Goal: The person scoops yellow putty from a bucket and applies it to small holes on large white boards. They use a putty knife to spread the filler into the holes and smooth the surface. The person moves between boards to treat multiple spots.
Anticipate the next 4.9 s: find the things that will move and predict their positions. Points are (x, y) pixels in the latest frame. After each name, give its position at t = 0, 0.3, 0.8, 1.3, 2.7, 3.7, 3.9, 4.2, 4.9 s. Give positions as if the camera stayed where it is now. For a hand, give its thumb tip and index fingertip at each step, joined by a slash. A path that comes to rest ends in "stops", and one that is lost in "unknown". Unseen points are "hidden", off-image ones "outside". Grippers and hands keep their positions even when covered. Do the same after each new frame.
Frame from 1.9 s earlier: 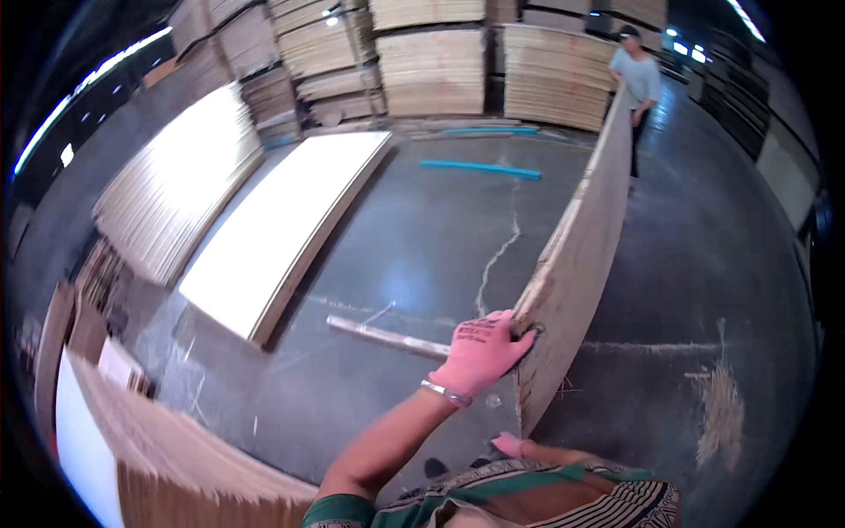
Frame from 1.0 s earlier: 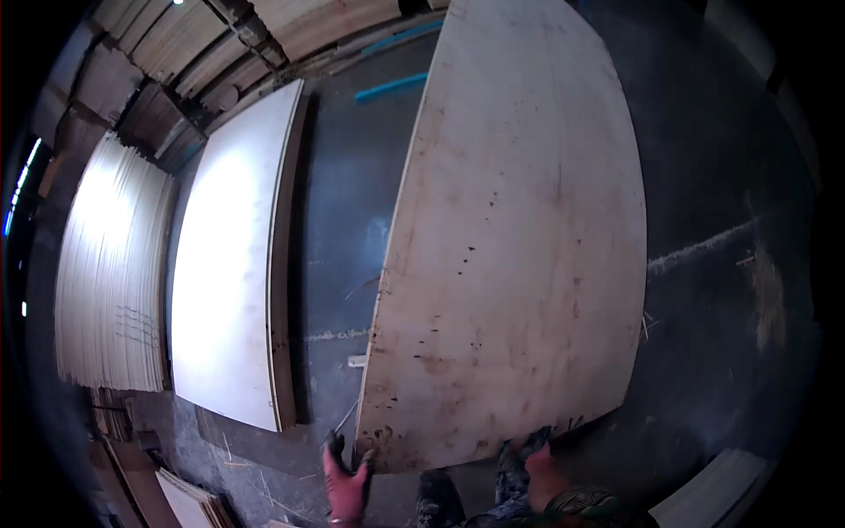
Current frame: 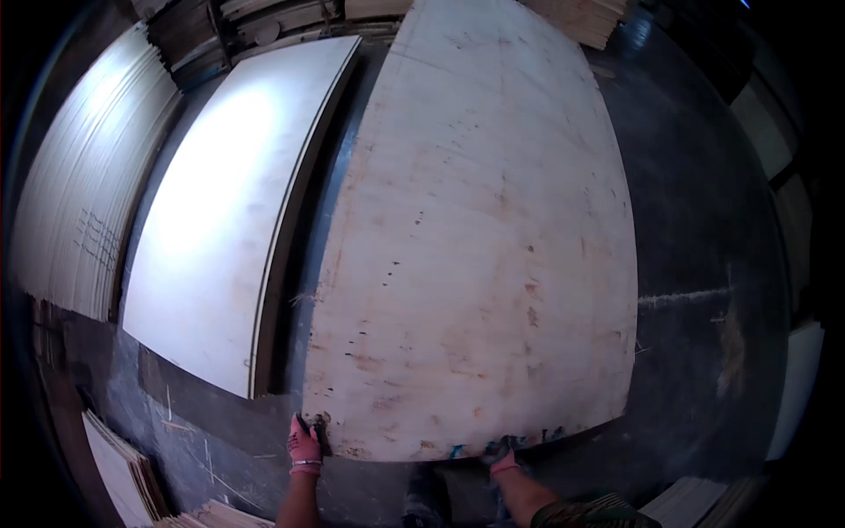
large stained plywood sheet: (475, 224) (472, 244) (470, 220) (470, 220) (470, 220) hidden hidden hidden hidden
left hand: (313, 428)/(296, 413) (338, 412)/(315, 398) (374, 526)/(371, 525) outside (125, 457)/(130, 458) (92, 411)/(94, 412) (81, 401)/(84, 403) (79, 388)/(82, 390) (70, 370)/(71, 370)
right hand: (507, 436)/(493, 431) (509, 434)/(501, 440) (562, 437)/(560, 444) (436, 453)/(440, 445) (121, 374)/(126, 375) (78, 337)/(80, 339) (87, 340)/(90, 341) (95, 331)/(97, 330) (66, 319)/(68, 320)

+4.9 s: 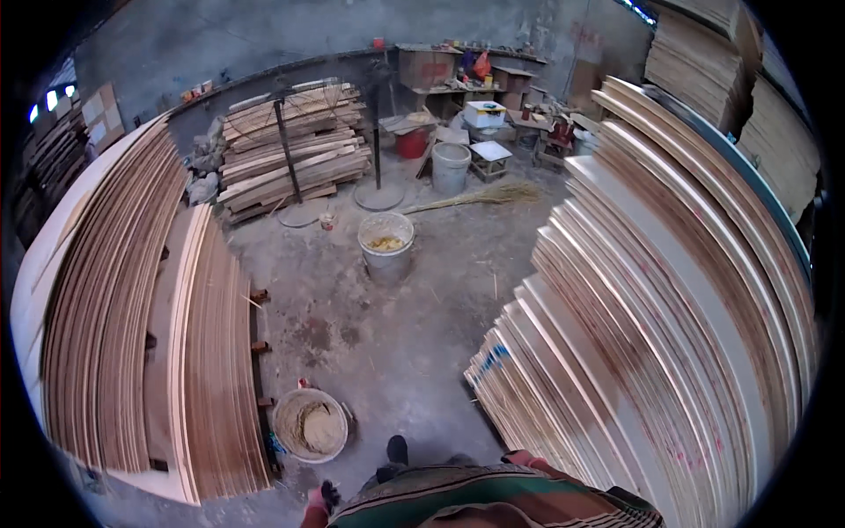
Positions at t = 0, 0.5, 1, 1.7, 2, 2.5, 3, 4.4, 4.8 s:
white bucket of yellow putty: (387, 244) (387, 244) (387, 244) (385, 249) (394, 256) (393, 249) (401, 269) (432, 321) (427, 312)
narrow putty knife: hidden hidden (392, 253) (392, 253) (402, 257) hidden hidden (446, 325) (446, 307)
left hand: (333, 477)/(339, 483) (355, 332)/(357, 337) (340, 293)/(344, 302) (377, 279)/(386, 285) (369, 277)/(373, 279) (370, 232)/(371, 229) (403, 263)/(399, 264) (429, 304)/(423, 308) (411, 268)/(411, 269)
right hand: (507, 456)/(508, 459) (482, 383)/(477, 389) (473, 317)/(471, 323) (378, 366)/(372, 374) (372, 366)/(368, 369) (348, 361)/(347, 363) (329, 380)/(327, 383) (379, 344)/(384, 356) (418, 318)/(424, 324)

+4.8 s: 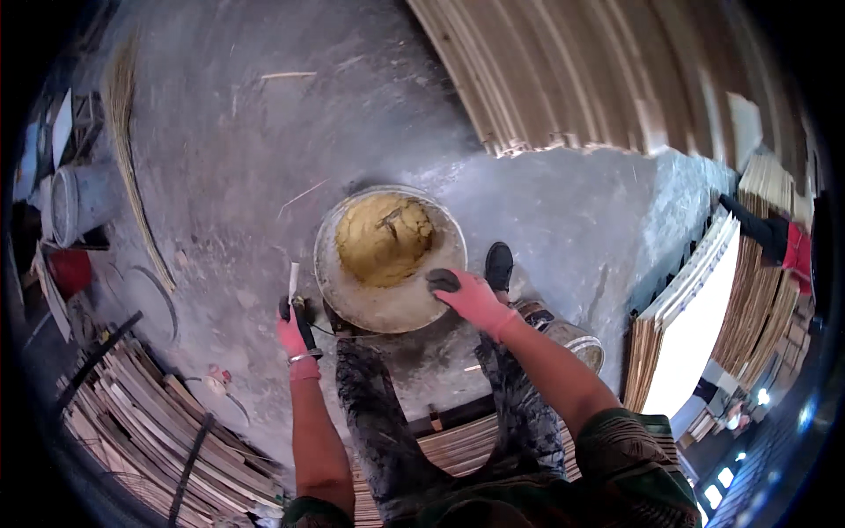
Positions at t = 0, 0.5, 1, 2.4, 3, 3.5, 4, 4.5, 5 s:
narrow putty knife: (391, 219) (407, 243) (424, 270) (448, 282) (452, 271) (439, 280) (449, 284) stops
metal scraper with yellow putty: hidden (323, 311) hidden (416, 255) (415, 295) (407, 288) (421, 287) (347, 221) (383, 251)
left hand: (297, 303)/(294, 297) (336, 334)/(318, 312) (390, 274)/(369, 256) (403, 282)/(397, 275) (397, 319)/(389, 306) (410, 298)/(401, 287) (407, 306)/(400, 300) (358, 230)/(346, 228) (388, 253)/(378, 248)
right hand: (441, 292)/(443, 272) (407, 228)/(393, 201) (442, 289)/(442, 281) (449, 301)/(444, 289) (452, 295)/(452, 279) (446, 303)/(443, 287) (441, 306)/(440, 294) (457, 303)/(450, 294) (454, 314)/(446, 301)

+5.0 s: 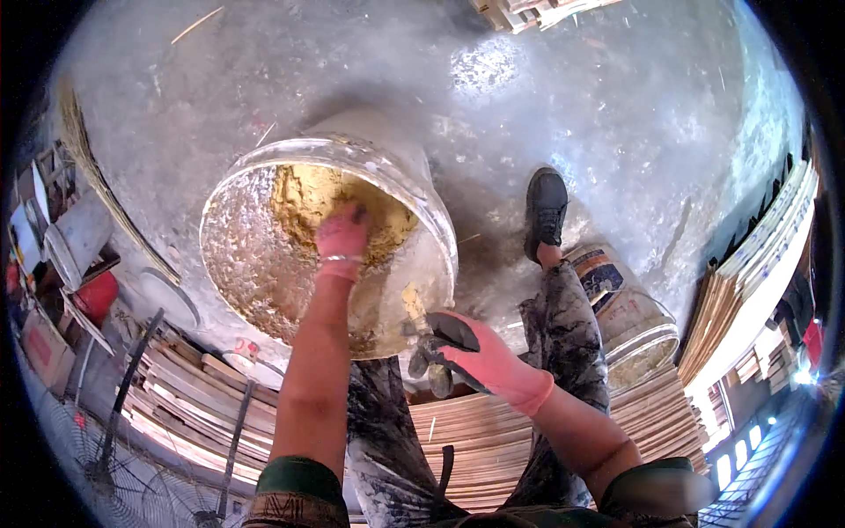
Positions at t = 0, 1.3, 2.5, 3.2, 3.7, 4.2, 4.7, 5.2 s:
narrow putty knife: (420, 321) (402, 320) (393, 310) (402, 306) stops
metal scraper with yellow putty: (357, 211) (343, 235) (328, 219) (401, 223) (300, 182) (311, 205) (326, 231) (308, 213)
left hand: (362, 215)/(350, 207) (350, 237)/(338, 225) (331, 212)/(330, 217) (387, 212)/(393, 214) (309, 198)/(305, 193) (337, 213)/(333, 209) (338, 231)/(329, 229) (314, 211)/(312, 214)
right hand: (436, 350)/(428, 318) (432, 349)/(422, 319) (419, 344)/(408, 317) (426, 342)/(419, 312) stops

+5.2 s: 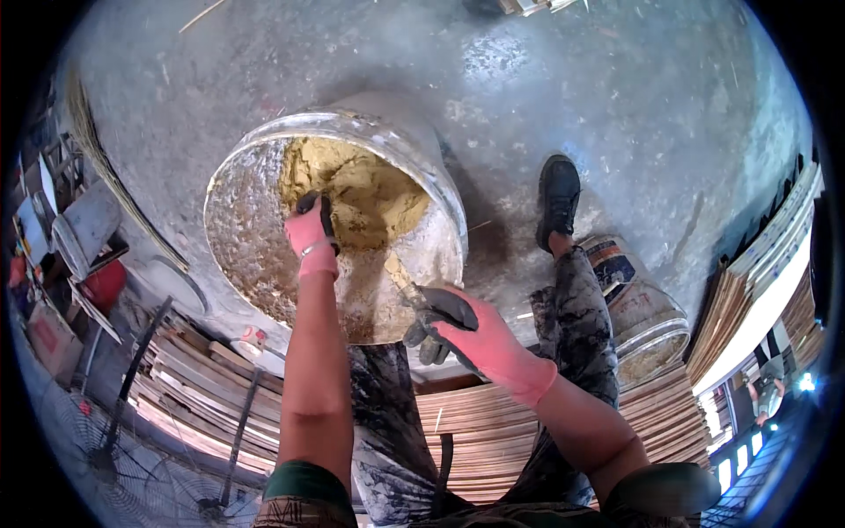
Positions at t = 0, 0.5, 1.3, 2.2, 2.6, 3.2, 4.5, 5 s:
narrow putty knife: (408, 288) (411, 291) (383, 332) hidden hidden hidden hidden hidden
metal scraper with yellow putty: (314, 198) (311, 209) (364, 223) hidden hidden hidden hidden hidden
left hand: (320, 196)/(319, 199) (323, 212)/(314, 202) (358, 223)/(356, 219) unknown
right hand: (433, 325)/(429, 296) (439, 328)/(435, 297) (426, 350)/(415, 326) unknown

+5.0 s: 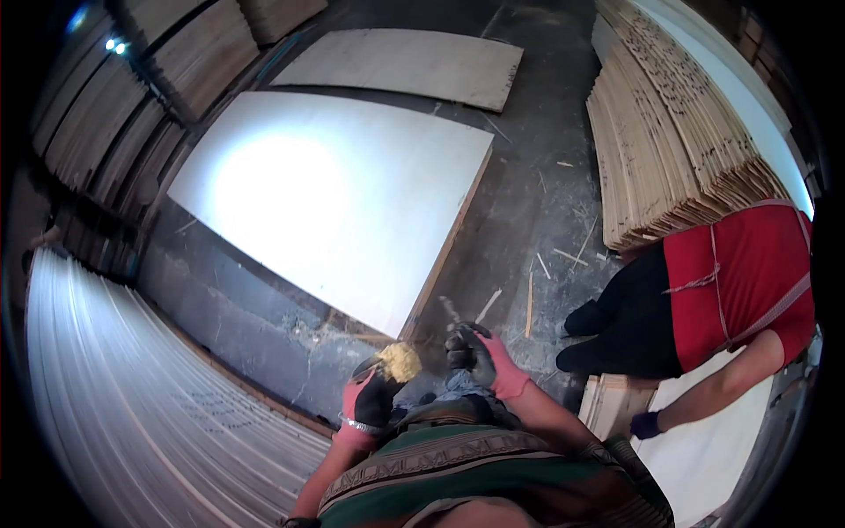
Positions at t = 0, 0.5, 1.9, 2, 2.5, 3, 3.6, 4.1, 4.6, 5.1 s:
narrow putty knife: (454, 319) (411, 215) (539, 61) (526, 52) (458, 46) (487, 68) (466, 101) (449, 130) (500, 111) (470, 108)
metal scraper with yellow putty: (395, 362) (400, 262) (480, 52) (470, 48) (465, 64) (496, 111) (466, 130) (491, 129) (497, 125) (484, 181)
left hand: (381, 368)/(388, 353) (391, 271)/(389, 263) (475, 52)/(477, 54) (466, 47)/(466, 50) (468, 62)/(463, 66) (497, 111)/(496, 115) (472, 130)/(470, 130) (495, 130)/(492, 133) (500, 125)/(499, 129) (488, 182)/(491, 188)
right hand: (467, 330)/(453, 328) (418, 224)/(396, 222) (543, 63)/(538, 66) (530, 54)/(526, 57) (466, 44)/(464, 47) (487, 67)/(487, 71) (487, 89)/(486, 92) (454, 124)/(449, 125) (500, 106)/(496, 109) (471, 104)/(469, 107)

